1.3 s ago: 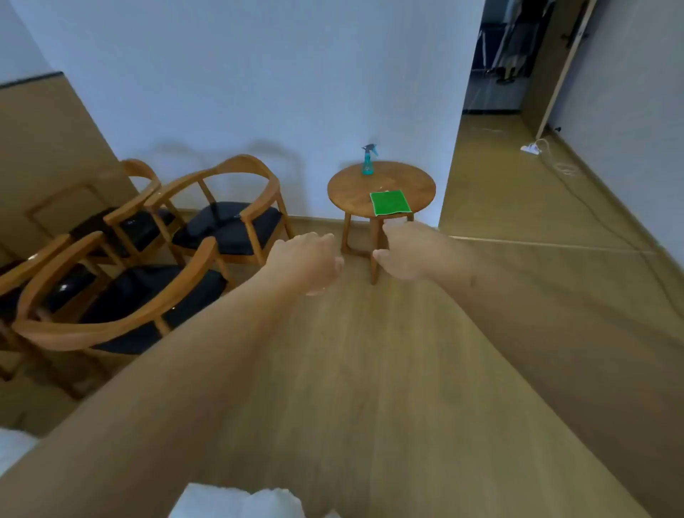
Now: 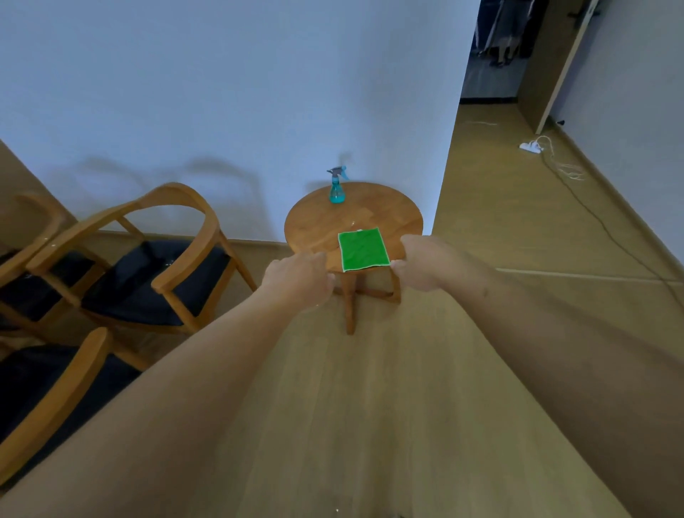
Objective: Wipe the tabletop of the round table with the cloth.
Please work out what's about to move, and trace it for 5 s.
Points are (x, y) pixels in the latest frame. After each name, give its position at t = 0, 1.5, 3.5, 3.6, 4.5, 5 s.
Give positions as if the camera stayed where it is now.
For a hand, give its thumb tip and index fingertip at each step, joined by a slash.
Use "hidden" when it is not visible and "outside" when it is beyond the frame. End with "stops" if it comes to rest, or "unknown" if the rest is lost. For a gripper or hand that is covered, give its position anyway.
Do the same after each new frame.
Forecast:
green cloth with white trim: (363, 249) (363, 249) (362, 250) (370, 249) (356, 229) (334, 216)
left hand: (330, 270)/(321, 264) (369, 179)/(359, 181) unknown
right hand: (395, 259)/(406, 255) (406, 160)/(409, 158) (359, 261)/(351, 253) (366, 257)/(363, 257) (351, 241)/(343, 239) (326, 225)/(320, 220)

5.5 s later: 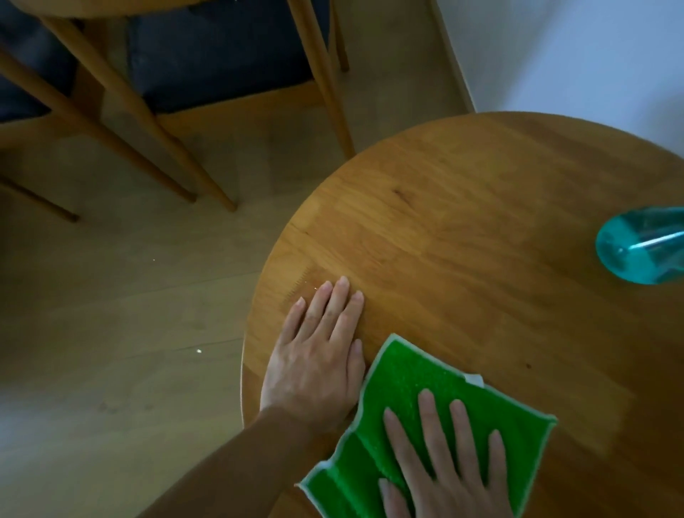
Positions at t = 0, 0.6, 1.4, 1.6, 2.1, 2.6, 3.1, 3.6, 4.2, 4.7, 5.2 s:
green cloth with white trim: (433, 454) (445, 206) (447, 197) (336, 244) (499, 179) (416, 217) (438, 236) (437, 289) (356, 408) (363, 234) (353, 454)
left hand: (358, 337)/(354, 294) (359, 341)/(356, 300) (360, 349)/(358, 304) (358, 348)/(357, 309) (360, 347)/(358, 305) (359, 348)/(353, 305) (361, 345)/(356, 300) (362, 341)/(359, 299) (272, 280)/(268, 243) (239, 266)/(263, 281) (303, 355)/(305, 299)
right hand: (380, 475)/(387, 400) (395, 185)/(426, 149) (401, 167)/(431, 131) (287, 240)/(287, 198) (454, 148)/(484, 115) (376, 204)/(398, 164) (391, 227)/(410, 185) (387, 293)/(407, 248) (283, 409)/(321, 354) (290, 232)/(319, 191) (256, 497)/(279, 424)

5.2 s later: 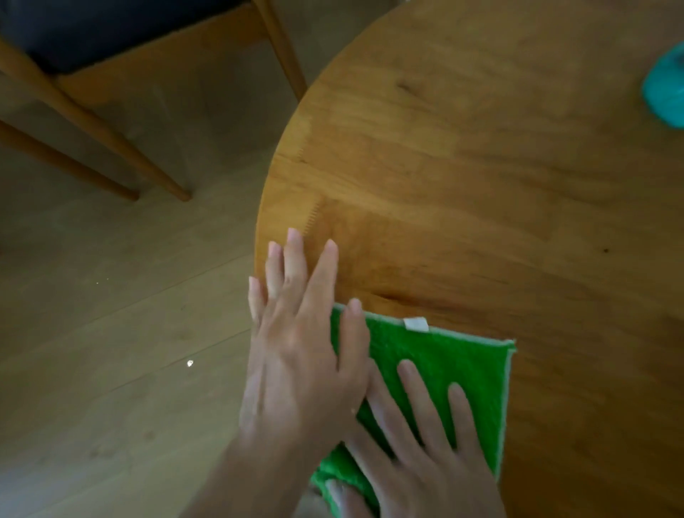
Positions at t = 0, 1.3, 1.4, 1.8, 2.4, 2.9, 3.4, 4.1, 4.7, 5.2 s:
green cloth with white trim: (411, 411) (661, 466) (627, 497) outside outside outside outside outside outside outside
left hand: (354, 300)/(331, 236) outside/(670, 232) outside/(670, 239) outside/(675, 234) outside/(675, 234) outside/(668, 238) outside/(676, 234) outside/(662, 236) (674, 300)/(643, 238) (663, 302)/(631, 244)
right hand: (331, 492)/(330, 400) (602, 433)/(619, 379) (579, 477)/(567, 425) outside outside outside outside outside outside outside

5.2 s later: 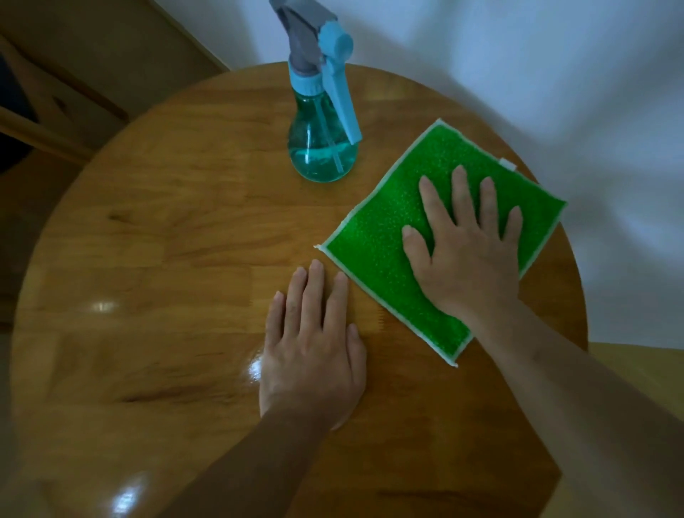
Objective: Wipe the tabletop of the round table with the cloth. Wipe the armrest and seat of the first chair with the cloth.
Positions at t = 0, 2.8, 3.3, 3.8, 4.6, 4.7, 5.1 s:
green cloth with white trim: (445, 237) (417, 185) (341, 391) (260, 430) (139, 376) (140, 368) outside
teal spray bottle: (317, 115) hidden (292, 189) (306, 206) (306, 206) (306, 206) hidden
right hand: (409, 225)/(427, 178) (364, 152)/(403, 113) (264, 407)/(306, 349) (178, 478)/(207, 398) (159, 403)/(181, 345) (184, 379)/(191, 350) outside

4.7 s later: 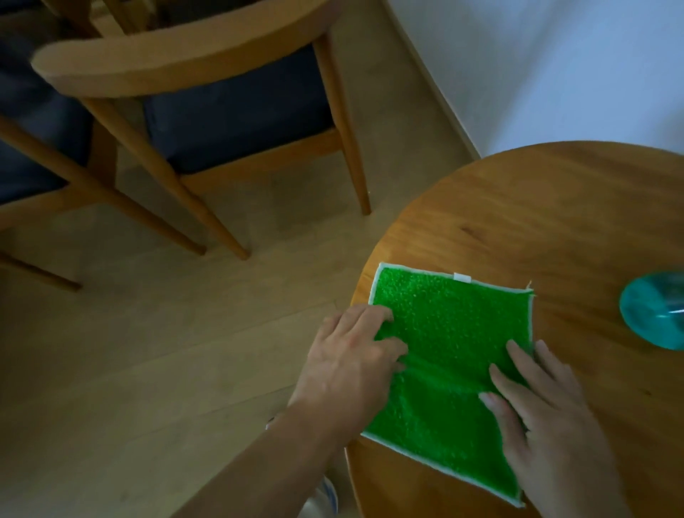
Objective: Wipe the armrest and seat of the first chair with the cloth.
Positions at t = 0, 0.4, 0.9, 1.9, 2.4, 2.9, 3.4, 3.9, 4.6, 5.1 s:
green cloth with white trim: (449, 376) (298, 261) (78, 126) (123, 62) (199, 43) (217, 42) (143, 44) (200, 40) (218, 29) (135, 65)
left hand: (397, 378)/(399, 356) (242, 223)/(243, 208) (9, 89)/outside (47, 45)/(73, 53) (35, 22)/(81, 47) (43, 24)/(84, 63) (37, 19)/(81, 66) (36, 14)/(87, 63) (40, 15)/(77, 54) (58, 8)/(97, 61)
right hand: (487, 408)/(489, 381) (338, 250)/(341, 254) (132, 121)/(111, 98) (32, 38)/(60, 33) (134, 10)/(166, 35) (155, 16)/(204, 51) (70, 16)/(105, 51) (147, 10)/(180, 50) (180, 7)/(203, 35) (79, 75)/(87, 46)

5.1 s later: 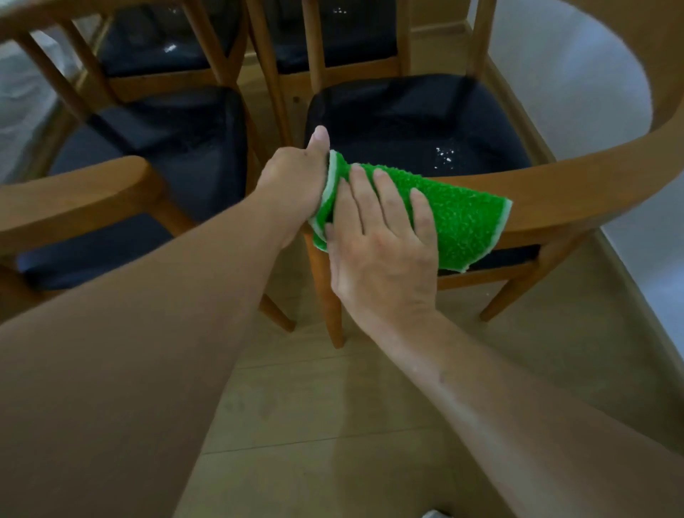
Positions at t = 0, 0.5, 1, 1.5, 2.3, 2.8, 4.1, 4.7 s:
green cloth with white trim: (411, 214) (417, 219) (509, 215) (564, 201) (663, 135) (632, 168) (646, 134) (655, 136)
left hand: (322, 127)/(324, 176) (315, 136)/(312, 171) (304, 137)/(329, 165) (407, 145)/(386, 196) (536, 138)/(512, 193) (536, 138)/(514, 197) (531, 142)/(514, 189) (524, 150)/(512, 194)
right hand: (339, 216)/(352, 179) (355, 235)/(360, 179) (466, 249)/(480, 183) (520, 194)/(496, 152) outside/(662, 132) (642, 151)/(659, 160) (551, 132)/(542, 156) (551, 148)/(582, 164)

